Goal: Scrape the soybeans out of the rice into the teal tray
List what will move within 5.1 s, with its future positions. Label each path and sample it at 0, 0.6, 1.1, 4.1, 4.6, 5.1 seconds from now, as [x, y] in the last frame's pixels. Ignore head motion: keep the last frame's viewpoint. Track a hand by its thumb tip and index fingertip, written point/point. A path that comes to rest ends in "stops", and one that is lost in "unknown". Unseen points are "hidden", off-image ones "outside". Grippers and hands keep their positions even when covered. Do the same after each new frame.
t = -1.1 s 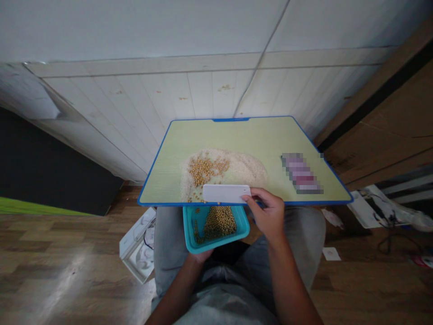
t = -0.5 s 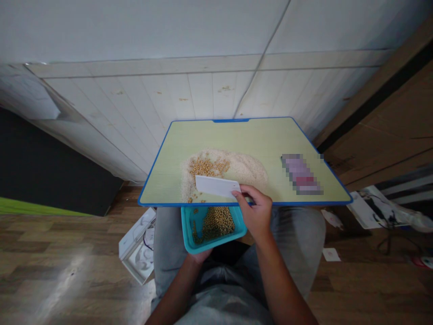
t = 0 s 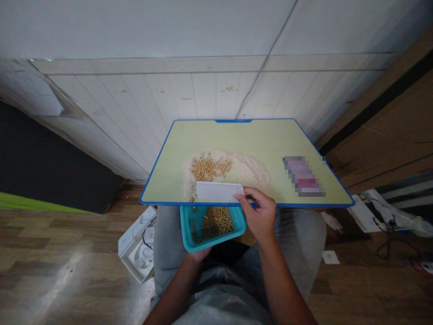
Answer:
white plastic scraper card: [220, 192] [212, 189] [213, 194] stops
right hand: [238, 193]/[235, 194] [230, 191]/[227, 193] [231, 195]/[229, 197] [232, 198]/[228, 201] stops

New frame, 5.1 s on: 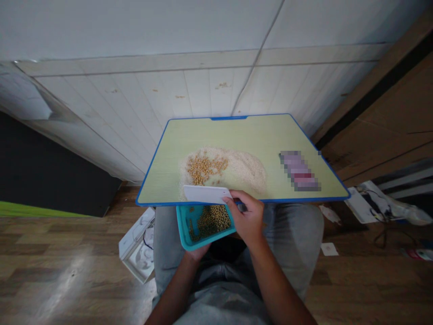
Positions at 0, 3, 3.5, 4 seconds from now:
white plastic scraper card: [208, 194] [239, 183] [235, 184] [229, 185]
right hand: [226, 196]/[223, 199] [249, 195]/[251, 198] [246, 195]/[247, 199] [241, 196]/[242, 201]

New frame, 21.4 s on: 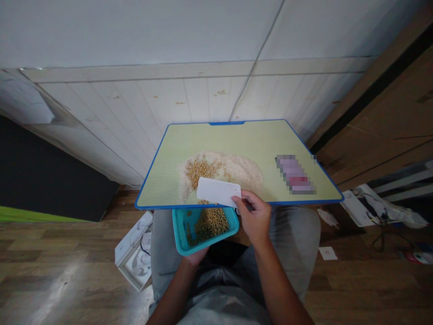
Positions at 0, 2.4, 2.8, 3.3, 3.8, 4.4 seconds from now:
white plastic scraper card: [219, 192] [250, 181] [242, 177] [241, 180] [243, 184] [238, 176]
left hand: [187, 217]/[204, 208] [193, 224]/[205, 218] stops
right hand: [234, 197]/[233, 195] [259, 191]/[262, 195] [253, 186]/[255, 190] [252, 188]/[254, 192] [254, 191]/[256, 196] [248, 186]/[249, 189]

